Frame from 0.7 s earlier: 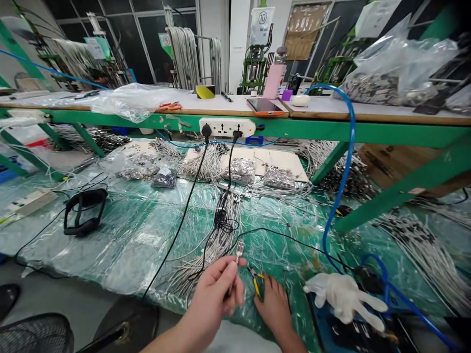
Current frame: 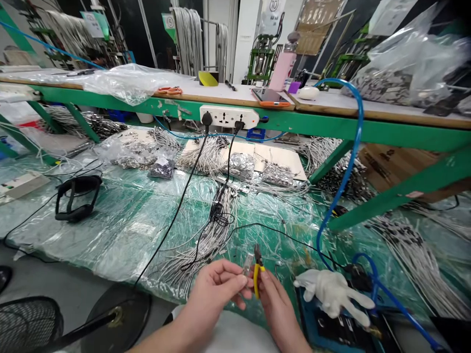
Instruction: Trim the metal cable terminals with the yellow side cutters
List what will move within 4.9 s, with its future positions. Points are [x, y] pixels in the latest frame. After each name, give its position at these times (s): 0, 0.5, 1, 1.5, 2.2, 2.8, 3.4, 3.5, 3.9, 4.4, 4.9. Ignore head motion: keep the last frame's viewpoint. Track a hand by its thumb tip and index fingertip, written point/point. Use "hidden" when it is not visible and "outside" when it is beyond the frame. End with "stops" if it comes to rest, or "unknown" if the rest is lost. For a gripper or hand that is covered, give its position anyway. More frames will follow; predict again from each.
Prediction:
yellow-handled side cutters: [258, 270] [284, 263] [278, 274] [263, 294] [261, 297] [252, 299] stops
light cable with metal terminal: [247, 269] [262, 284] [258, 273] [247, 261] [243, 271] [236, 276] [232, 267] stops
left hand: [248, 276]/[242, 277] [264, 294]/[259, 295] [257, 282]/[261, 279] [244, 268]/[246, 264] [245, 274]/[248, 268] [240, 263]/[241, 276] [229, 257]/[237, 267] stops
right hand: [263, 272]/[250, 270] [271, 272]/[265, 267] [276, 280]/[266, 266] [261, 304]/[262, 274] [260, 302]/[260, 276] [251, 305]/[252, 282] [256, 304]/[258, 274] stops

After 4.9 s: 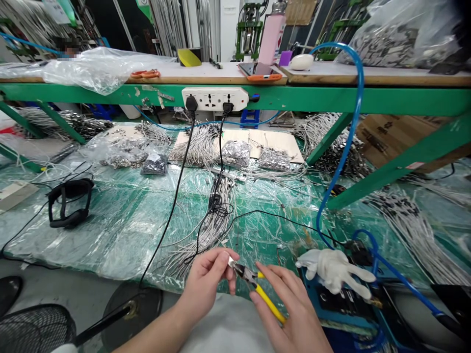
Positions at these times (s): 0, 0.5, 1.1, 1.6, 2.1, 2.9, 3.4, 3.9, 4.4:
yellow-handled side cutters: [257, 284] [256, 287] [251, 297] [265, 287] [258, 288] [259, 291] [259, 290] [253, 284] [251, 281]
light cable with metal terminal: [232, 262] [233, 267] [231, 275] [228, 267] [229, 265] [229, 265] [231, 265] [233, 260] [231, 258]
left hand: [228, 251]/[237, 260] [233, 254]/[238, 264] [227, 261]/[236, 276] [222, 255]/[229, 262] [227, 262]/[233, 264] [234, 262]/[234, 266] [238, 257]/[231, 265] [231, 252]/[237, 259] [233, 246]/[229, 267]
right hand: [257, 293]/[256, 264] [257, 293]/[251, 273] [257, 301]/[251, 319] [261, 295]/[258, 269] [258, 296]/[257, 267] [257, 299]/[255, 270] [258, 298]/[253, 272] [251, 289]/[243, 289] [248, 281]/[245, 300]

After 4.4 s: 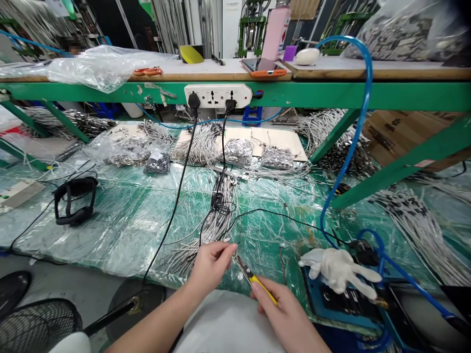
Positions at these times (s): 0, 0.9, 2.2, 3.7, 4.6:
yellow-handled side cutters: [254, 279] [256, 281] [257, 284] [254, 288] [258, 291]
light cable with metal terminal: [234, 256] [235, 259] [236, 264] [238, 279] [239, 278]
left hand: [236, 244]/[232, 265] [232, 253]/[237, 259] [233, 258]/[239, 258] [237, 275]/[232, 283] [236, 264]/[237, 278]
right hand: [251, 280]/[248, 298] [253, 286]/[247, 275] [255, 289]/[250, 273] [257, 288]/[258, 297] [257, 289]/[261, 312]

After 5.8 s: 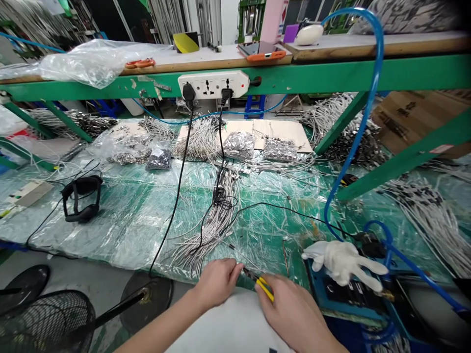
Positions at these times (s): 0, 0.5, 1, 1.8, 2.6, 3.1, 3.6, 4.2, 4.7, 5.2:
yellow-handled side cutters: [260, 282] [259, 279] [269, 289] [267, 284] [260, 286] [271, 282] [276, 271] [272, 277] [263, 285] [253, 296]
light cable with metal terminal: [243, 270] [247, 265] [239, 258] [237, 267] [239, 271] [241, 265] [247, 275] [243, 273] [215, 283] [217, 287]
left hand: [240, 264]/[233, 278] [246, 261]/[241, 273] [237, 243]/[234, 259] [235, 246]/[229, 264] [237, 247]/[240, 261] [237, 244]/[233, 257] [239, 260]/[225, 288] [235, 278]/[241, 266] [217, 293]/[217, 280] [216, 294]/[218, 282]
right hand: [263, 283]/[260, 285] [262, 279]/[264, 294] [267, 289]/[262, 283] [266, 293]/[259, 263] [265, 283]/[258, 295] [258, 288]/[259, 282] [265, 275]/[261, 275] [261, 281]/[267, 299] unknown

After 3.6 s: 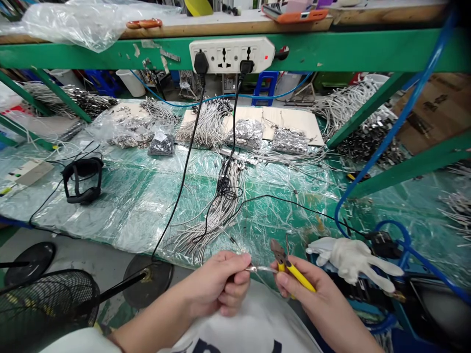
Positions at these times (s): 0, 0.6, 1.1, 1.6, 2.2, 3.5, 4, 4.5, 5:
yellow-handled side cutters: [288, 267] [285, 273] [277, 282] [268, 293] [269, 286] [262, 254] [263, 268] stops
light cable with metal terminal: [258, 269] [253, 267] [226, 277] [228, 281] [229, 276] [236, 251] [235, 251] [237, 250] [240, 248]
left hand: [250, 253]/[234, 281] [246, 271]/[251, 260] [228, 287]/[229, 274] [227, 288]/[231, 277] [227, 280]/[233, 272] [226, 246]/[221, 262] [228, 247]/[229, 262] [233, 246]/[233, 262] [240, 246]/[234, 263]
right hand: [276, 270]/[270, 269] [274, 277]/[278, 295] unknown

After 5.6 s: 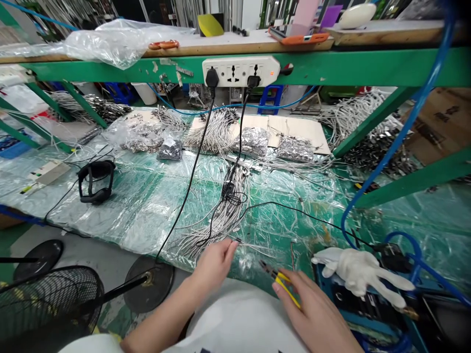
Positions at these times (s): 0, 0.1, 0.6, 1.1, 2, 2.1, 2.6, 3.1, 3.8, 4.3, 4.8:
yellow-handled side cutters: [280, 280] [287, 262] [262, 273] [247, 242] [241, 271] [242, 274] [264, 286] [257, 284] [257, 288] [260, 295] [258, 288]
light cable with metal terminal: [244, 245] [248, 253] [253, 253] [253, 264] [293, 288] [302, 287] [303, 289] [290, 282] [288, 287] [289, 291] [295, 296]
left hand: [238, 243]/[229, 260] [242, 250]/[233, 267] [250, 241]/[259, 256] [238, 226]/[240, 229] [254, 304]/[245, 255] [251, 307]/[245, 264] [250, 300]/[273, 269] [248, 290]/[265, 269] [248, 290]/[264, 281] [257, 298]/[263, 310] [251, 289]/[271, 273]
right hand: [276, 283]/[274, 270] [290, 267]/[284, 255] [266, 264]/[256, 257] [258, 257]/[260, 257] [291, 279]/[283, 281] [298, 277]/[295, 289] [308, 273]/[302, 277] [296, 277]/[295, 277] [292, 281]/[290, 288] [294, 285]/[291, 291] [300, 277]/[289, 273]

